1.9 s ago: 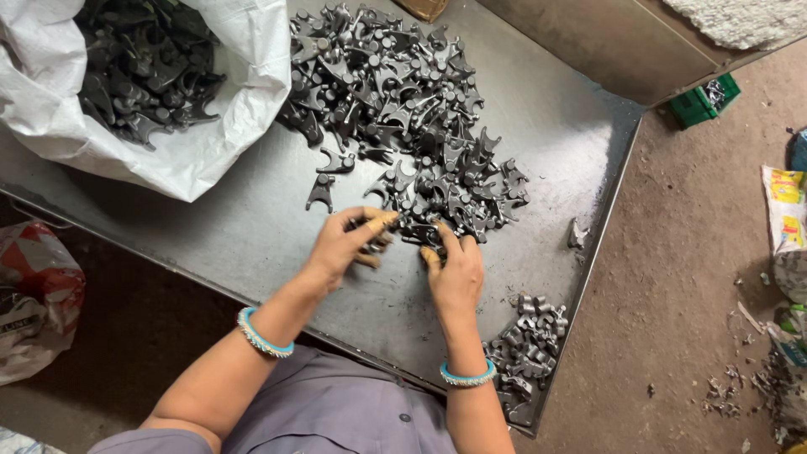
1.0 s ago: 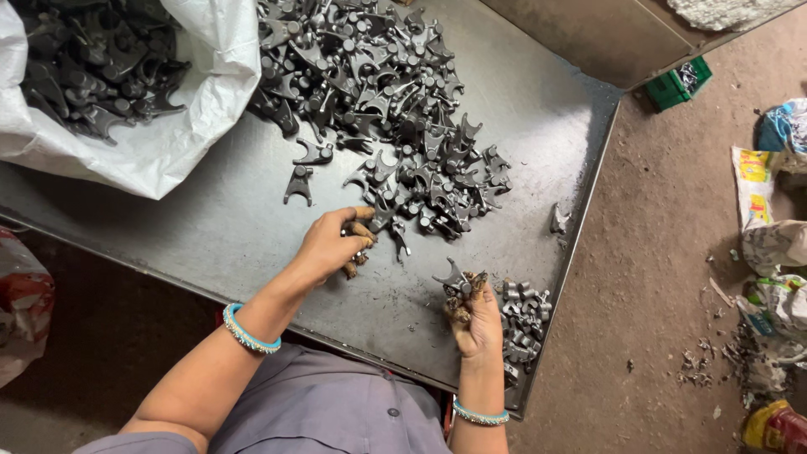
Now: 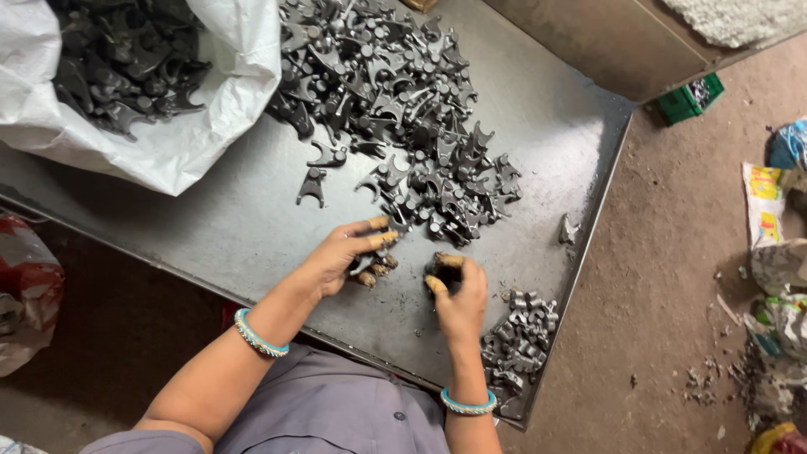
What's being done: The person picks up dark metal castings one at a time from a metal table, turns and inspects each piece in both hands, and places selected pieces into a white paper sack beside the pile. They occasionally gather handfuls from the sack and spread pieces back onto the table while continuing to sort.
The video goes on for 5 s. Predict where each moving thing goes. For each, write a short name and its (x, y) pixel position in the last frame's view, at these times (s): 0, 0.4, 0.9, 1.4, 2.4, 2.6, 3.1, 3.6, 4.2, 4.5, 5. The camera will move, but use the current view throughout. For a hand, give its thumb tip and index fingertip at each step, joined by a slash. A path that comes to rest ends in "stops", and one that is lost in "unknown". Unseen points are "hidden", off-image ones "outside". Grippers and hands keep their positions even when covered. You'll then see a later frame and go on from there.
dark forked metal casting: (366, 262) (343, 291) hidden hidden hidden hidden hidden hidden hidden hidden hidden
dark forked metal casting: (441, 269) (417, 291) (318, 267) (339, 269) hidden hidden hidden hidden hidden hidden hidden
dark forked metal casting: (398, 227) (398, 227) (382, 275) (444, 282) hidden hidden hidden hidden hidden hidden hidden
dark forked metal casting: (311, 187) (311, 187) (311, 187) (311, 187) (289, 162) hidden hidden hidden hidden hidden hidden
dark forked metal casting: (329, 155) (329, 155) (329, 155) (329, 155) (304, 145) (328, 152) hidden hidden hidden hidden hidden
dark forked metal casting: hidden hidden hidden hidden (350, 208) (416, 237) (505, 274) (402, 257) hidden hidden hidden
dark forked metal casting: hidden hidden hidden hidden hidden hidden hidden (421, 262) (424, 250) (400, 252) (346, 213)
left hand: (382, 236)/(392, 221) (364, 264)/(371, 265) (323, 234)/(343, 238) (345, 239)/(368, 247) (274, 152)/(266, 95) (328, 194)/(326, 140) (477, 258)/(478, 233) (408, 238)/(414, 240) (382, 236)/(377, 235) (386, 226)/(399, 240) (346, 190)/(360, 193)
right hand: (428, 277)/(446, 262) (423, 302)/(434, 284) (363, 288)/(377, 266) (465, 292)/(455, 285) (358, 228)/(348, 207) (414, 254)/(419, 238) (524, 282)/(516, 275) (439, 255)/(440, 236) (435, 261)/(428, 260) (417, 257)/(418, 248) (405, 241)/(413, 229)

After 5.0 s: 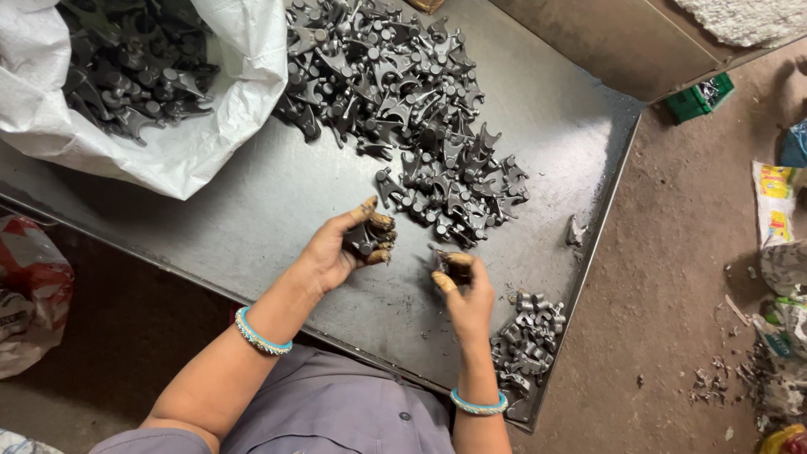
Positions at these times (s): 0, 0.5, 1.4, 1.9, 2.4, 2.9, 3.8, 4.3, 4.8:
dark forked metal casting: (448, 262) (371, 244) hidden hidden hidden hidden hidden hidden hidden
dark forked metal casting: hidden (428, 233) (483, 269) (405, 250) (352, 237) (371, 259) hidden hidden hidden
dark forked metal casting: hidden hidden hidden (453, 239) (411, 256) (451, 273) (360, 235) hidden hidden
dark forked metal casting: hidden hidden hidden (410, 257) (410, 257) (410, 257) (415, 252) (390, 257) (363, 233)
dark forked metal casting: hidden hidden hidden (403, 227) (403, 227) (403, 227) (403, 227) (403, 227) (429, 236)
left hand: (364, 208)/(382, 211) (370, 210)/(392, 217) (428, 219)/(430, 194) (410, 224)/(424, 233) (358, 218)/(370, 216) (378, 241)/(389, 242) (376, 213)/(388, 205) (389, 222)/(412, 241) (363, 194)/(385, 213)
right hand: (437, 273)/(447, 257) (417, 234)/(434, 210) (494, 273)/(487, 267) (456, 252)/(459, 230) (413, 277)/(434, 255) (467, 272)/(460, 266) (414, 264)/(430, 246) (423, 245)/(433, 233) (416, 237)/(430, 222)

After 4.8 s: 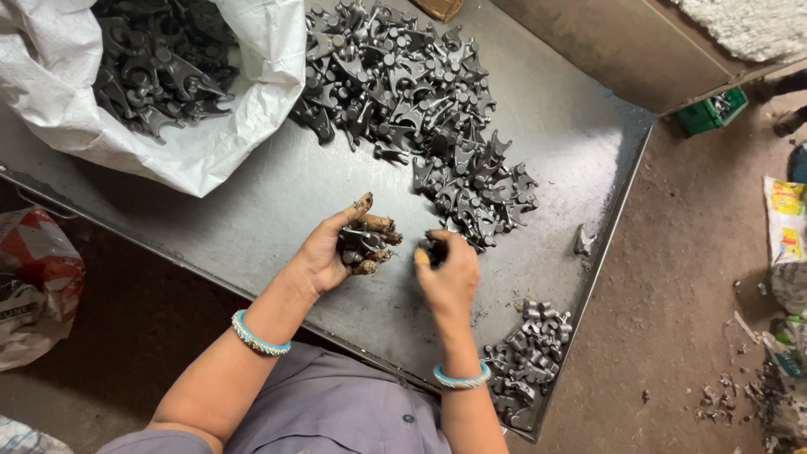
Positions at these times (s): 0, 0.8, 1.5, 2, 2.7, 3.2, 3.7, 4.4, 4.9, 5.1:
dark forked metal casting: (361, 245) (329, 178) hidden hidden hidden hidden hidden hidden hidden hidden
dark forked metal casting: (435, 250) (336, 170) hidden hidden hidden hidden hidden hidden hidden hidden
dark forked metal casting: hidden (442, 217) (493, 231) hidden hidden hidden hidden hidden hidden hidden
dark forked metal casting: hidden hidden hidden (564, 260) (536, 264) (422, 254) (380, 268) (378, 270) (390, 259) (380, 248)
dark forked metal casting: hidden hidden hidden hidden hidden hidden (454, 252) (460, 255) (400, 245) (390, 236)
left hand: (361, 202)/(386, 224) (317, 144)/(338, 137) (452, 185)/(452, 183) (563, 208)/(554, 195) (504, 237)/(503, 210) (432, 226)/(447, 242) (399, 232)/(410, 234) (400, 236)/(413, 245) (402, 218)/(421, 232) (390, 208)/(409, 221)
right hand: (420, 252)/(436, 236) (423, 235)/(442, 217) (515, 230)/(501, 232) (560, 264)/(571, 255) (551, 269)/(549, 260) (458, 231)/(482, 210) (442, 257)/(457, 239) (451, 259)/(458, 244) (467, 260)/(464, 239) (467, 260)/(472, 243)

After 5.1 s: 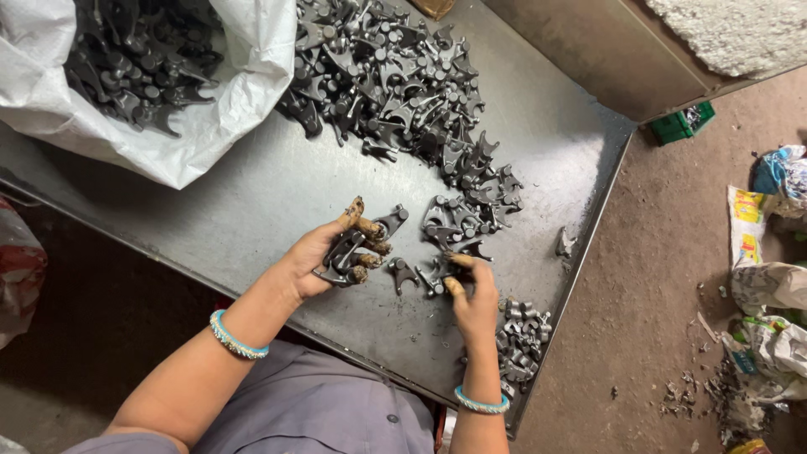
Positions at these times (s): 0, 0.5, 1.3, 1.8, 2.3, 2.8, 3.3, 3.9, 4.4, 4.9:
dark forked metal casting: (338, 261) (372, 266) (341, 198) hidden hidden hidden hidden hidden hidden hidden
dark forked metal casting: (392, 221) (392, 221) (392, 221) (392, 221) (426, 224) (436, 267) (389, 253) hidden hidden hidden
dark forked metal casting: (352, 246) (385, 251) (350, 181) hidden hidden hidden hidden hidden hidden hidden
dark forked metal casting: (402, 274) (402, 274) (410, 264) (434, 241) hidden hidden hidden hidden hidden hidden
dark forked metal casting: (432, 279) (442, 273) (355, 172) hidden hidden hidden hidden hidden hidden hidden
dark forked metal casting: hidden hidden hidden hidden (484, 238) (499, 271) (415, 250) (422, 278) hidden hidden
dark forked metal casting: hidden hidden hidden hidden hidden (518, 237) (479, 246) (436, 261) (419, 276) (400, 238)
dark forked metal casting: hidden hidden hidden hidden hidden hidden hidden (493, 262) (448, 265) (390, 256)
left hand: (354, 210)/(377, 227) (391, 212)/(412, 230) (336, 146)/(358, 151) (349, 128)/(370, 123) (445, 218)/(449, 216) (470, 231)/(488, 256) (428, 210)/(443, 233) (435, 239)/(452, 256) (433, 234)/(450, 247) (399, 211)/(419, 227)
right hand: (449, 278)/(455, 257) (433, 282)/(452, 265) (413, 263)/(432, 247) (430, 248)/(441, 229) (480, 250)/(487, 230) (515, 271)/(521, 257) (495, 252)/(496, 246) (491, 274)/(500, 253) (486, 258)/(493, 244) (469, 279)/(483, 268)

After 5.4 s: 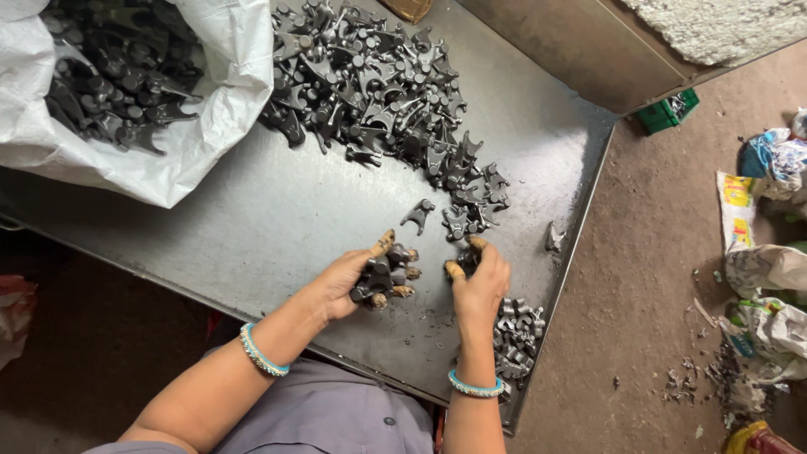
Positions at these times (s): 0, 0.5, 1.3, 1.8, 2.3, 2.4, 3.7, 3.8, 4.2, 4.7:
dark forked metal casting: (397, 260) (377, 263) hidden hidden hidden hidden hidden hidden hidden hidden
dark forked metal casting: (468, 259) (401, 251) hidden hidden hidden hidden hidden hidden hidden hidden
dark forked metal casting: (417, 216) (417, 216) (417, 216) (417, 216) (446, 219) (443, 215) (389, 262) (397, 267) (323, 186) hidden
dark forked metal casting: hidden hidden (459, 222) (455, 276) hidden hidden hidden hidden hidden hidden
dark forked metal casting: hidden hidden hidden (457, 224) (506, 233) (498, 244) hidden hidden hidden hidden
dark forked metal casting: hidden hidden hidden hidden hidden hidden (453, 250) (442, 250) (348, 174) hidden
dark forked metal casting: hidden hidden hidden hidden hidden hidden (484, 215) (484, 215) (493, 218) (463, 231)
left hand: (385, 241)/(404, 253) (380, 222)/(397, 240) (109, 20)/outside (436, 250)/(443, 250) (490, 237)/(481, 211) (484, 231)/(472, 199) (407, 226)/(425, 236) (414, 228)/(433, 237) (331, 144)/(350, 146) (357, 162)/(326, 120)
right hand: (453, 262)/(476, 246) (403, 255)/(411, 240) (447, 221)/(458, 213) (473, 272)/(455, 267) (495, 240)/(504, 226) (489, 251)/(499, 241) (458, 258)/(465, 241) (455, 256)/(456, 238) (482, 223)/(499, 208) (458, 239)/(475, 228)

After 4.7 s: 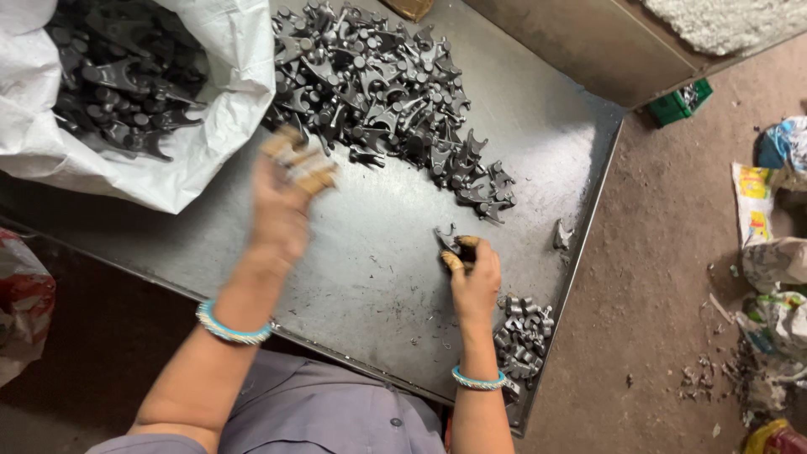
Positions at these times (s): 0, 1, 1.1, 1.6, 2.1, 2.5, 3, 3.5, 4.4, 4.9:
handful of dark metal castings: hidden (428, 172) (416, 199) (404, 248) stops
dark forked metal casting: hidden hidden hidden (429, 287) (423, 330) (402, 322) (368, 300) (356, 288) (349, 267) (371, 296)
dark forked metal casting: hidden hidden hidden hidden (446, 305) (446, 305) (456, 301) (370, 276) (358, 263) (384, 296)
dark forked metal casting: hidden hidden hidden hidden hidden hidden hidden hidden (437, 264) (419, 283)
left hand: (326, 176)/(293, 131) (389, 165)/(406, 153) (382, 191)/(399, 184) (376, 276)/(368, 231) (390, 298)/(371, 257) (382, 292)/(394, 303) (373, 262)/(390, 279) (365, 252)/(386, 261) (353, 230)/(373, 244) (377, 256)/(400, 262)
right hand: (447, 253)/(465, 240) (424, 207)/(437, 162) (421, 230)/(427, 192) (448, 313)/(463, 292) (413, 338)/(424, 322) (417, 326)/(427, 308) (458, 309)/(464, 293) (414, 286)/(432, 270) (440, 278)/(447, 251) (448, 282)/(439, 269)

